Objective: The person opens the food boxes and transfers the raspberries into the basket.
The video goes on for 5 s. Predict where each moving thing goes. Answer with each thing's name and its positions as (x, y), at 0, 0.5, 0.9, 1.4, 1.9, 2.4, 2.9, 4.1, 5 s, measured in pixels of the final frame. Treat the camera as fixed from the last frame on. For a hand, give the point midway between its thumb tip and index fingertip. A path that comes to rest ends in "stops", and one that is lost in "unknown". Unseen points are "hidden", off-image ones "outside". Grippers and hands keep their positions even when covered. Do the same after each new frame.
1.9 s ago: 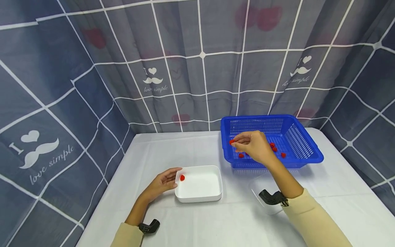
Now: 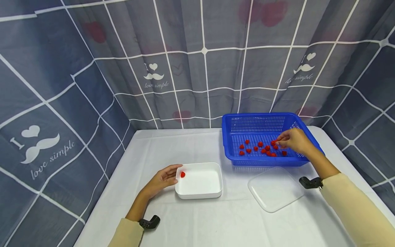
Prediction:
right hand: (278, 144) (279, 149) (279, 149) (279, 137) (263, 140) (233, 160) (209, 170) (185, 177) (181, 176)

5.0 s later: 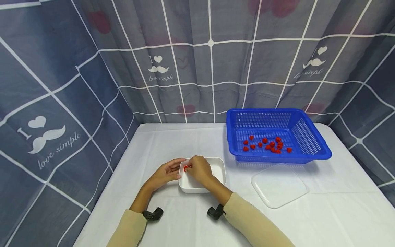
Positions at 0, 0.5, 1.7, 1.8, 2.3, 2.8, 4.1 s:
red raspberry: (186, 169) (186, 169) (193, 170) (193, 171) (201, 169) (209, 164) (235, 146)
right hand: (184, 171) (184, 172) (191, 169) (191, 170) (199, 172) (208, 167) (234, 145)

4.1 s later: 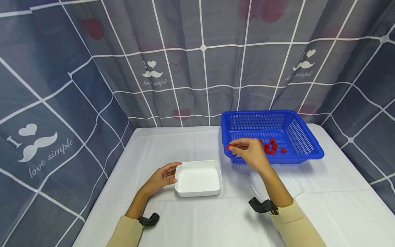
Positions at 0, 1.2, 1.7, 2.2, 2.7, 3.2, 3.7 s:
red raspberry: (230, 148) (269, 133) (281, 129) (277, 131) (278, 134) (281, 140) (282, 142)
right hand: (229, 147) (273, 131) (284, 127) (279, 128) (282, 134) (284, 140) (286, 142)

